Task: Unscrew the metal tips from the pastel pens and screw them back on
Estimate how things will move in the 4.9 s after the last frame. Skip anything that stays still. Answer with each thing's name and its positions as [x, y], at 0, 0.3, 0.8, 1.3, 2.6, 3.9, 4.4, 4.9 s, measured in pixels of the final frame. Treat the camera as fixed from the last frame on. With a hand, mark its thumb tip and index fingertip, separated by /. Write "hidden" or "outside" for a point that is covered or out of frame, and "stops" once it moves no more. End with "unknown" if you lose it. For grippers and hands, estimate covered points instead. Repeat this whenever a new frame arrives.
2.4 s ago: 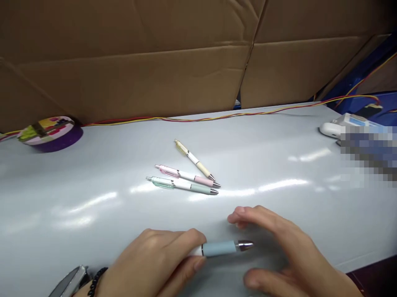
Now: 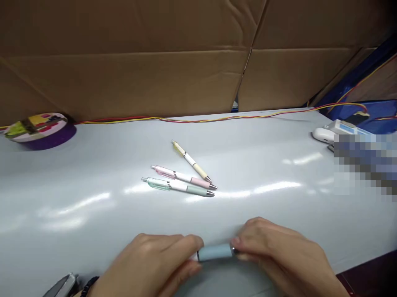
pastel blue pen: [194, 256] [195, 260] [196, 261] [188, 247] [198, 287] outside outside [215, 203]
left hand: [199, 261]/[195, 271] [200, 264]/[195, 269] [200, 266]/[195, 268] [195, 251]/[197, 255] outside/[200, 275] unknown
right hand: [244, 260]/[230, 254] [245, 272]/[240, 258] [235, 268]/[239, 265] [240, 267]/[231, 236] [242, 293]/[242, 282] [252, 287]/[226, 295] [253, 262]/[228, 287] unknown

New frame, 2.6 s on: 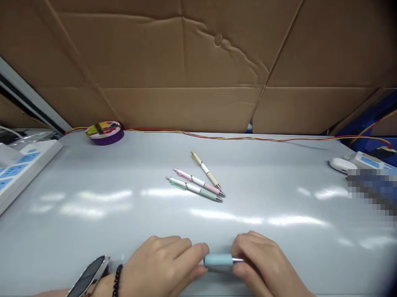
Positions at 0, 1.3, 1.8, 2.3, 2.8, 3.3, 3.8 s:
pastel blue pen: [202, 261] [230, 282] [233, 286] [223, 202] [218, 165] [182, 190] [190, 165]
pastel green pen: [194, 188] [194, 188] [194, 188] [194, 188] [194, 188] [191, 211] [191, 177]
pastel pink pen: [198, 181] [198, 181] [198, 181] [198, 181] [198, 181] [194, 177] [190, 174]
pastel yellow pen: [205, 169] [205, 169] [205, 169] [205, 169] [205, 169] [198, 169] [191, 169]
right hand: [235, 264]/[237, 270] [242, 256]/[223, 271] [246, 244]/[225, 266] unknown

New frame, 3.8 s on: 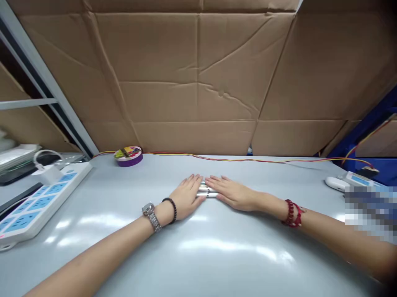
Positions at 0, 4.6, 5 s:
pastel blue pen: [203, 182] [212, 184] [212, 184]
pastel green pen: [203, 195] [220, 253] [220, 251]
pastel pink pen: [203, 191] [214, 195] [214, 195]
pastel yellow pen: [203, 186] [217, 190] [217, 190]
left hand: [205, 197]/[204, 180] [218, 258]/[245, 258] [221, 255]/[245, 251]

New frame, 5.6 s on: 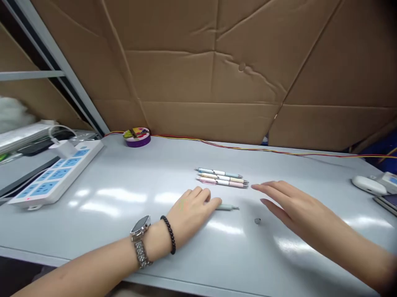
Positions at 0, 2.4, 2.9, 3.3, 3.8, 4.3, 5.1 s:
pastel pink pen: [222, 182] [235, 245] [236, 247] [232, 235] [229, 234] [230, 233] [227, 240]
metal pen tip: hidden [262, 246] [266, 243] [269, 240] [264, 237] [265, 237] [269, 243]
left hand: [206, 207]/[217, 205] [231, 249]/[236, 257] [235, 246]/[242, 253] [231, 236]/[231, 237] [230, 232]/[234, 232] [237, 236]/[229, 238] [233, 247]/[259, 246]

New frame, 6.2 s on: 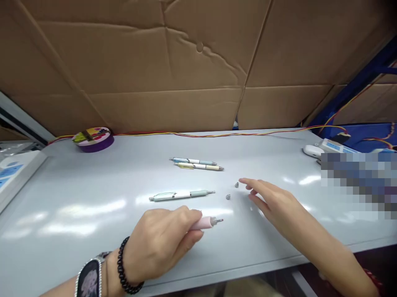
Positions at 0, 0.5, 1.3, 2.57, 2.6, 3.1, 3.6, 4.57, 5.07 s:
pastel pink pen: [186, 226] [169, 225] [173, 229] [169, 204] [170, 203] [175, 200] stops
pastel yellow pen: [200, 167] [200, 167] [200, 167] [200, 167] [200, 167] [199, 166] [152, 155] [18, 223] [3, 235]
metal pen tip: [236, 185] [236, 185] [236, 185] [236, 191] stops
left hand: [199, 227]/[204, 218] [177, 230]/[178, 229] [183, 233]/[186, 228] [187, 205]/[184, 205] [187, 204]/[184, 204] [192, 203]/[196, 198] [298, 274]/[295, 262] [310, 238]/[303, 239] [314, 248]/[331, 266]
right hand: [253, 196]/[240, 182] [204, 215]/[199, 229] [225, 228]/[213, 234] [245, 193]/[238, 197] [245, 193]/[238, 197] [216, 166]/[219, 166] [157, 146]/[175, 153] outside/[37, 210] unknown

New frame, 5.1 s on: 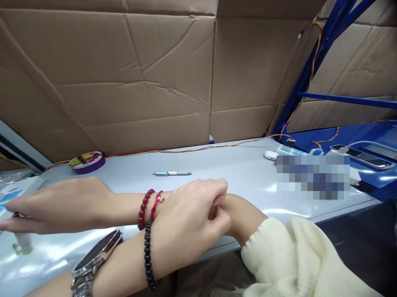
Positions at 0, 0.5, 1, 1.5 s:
pastel yellow pen: [24, 230] [16, 237] [17, 265] [33, 235]
left hand: [218, 211]/[213, 213] [236, 225]/[230, 221] [234, 241]/[240, 223] [204, 256]/[225, 228]

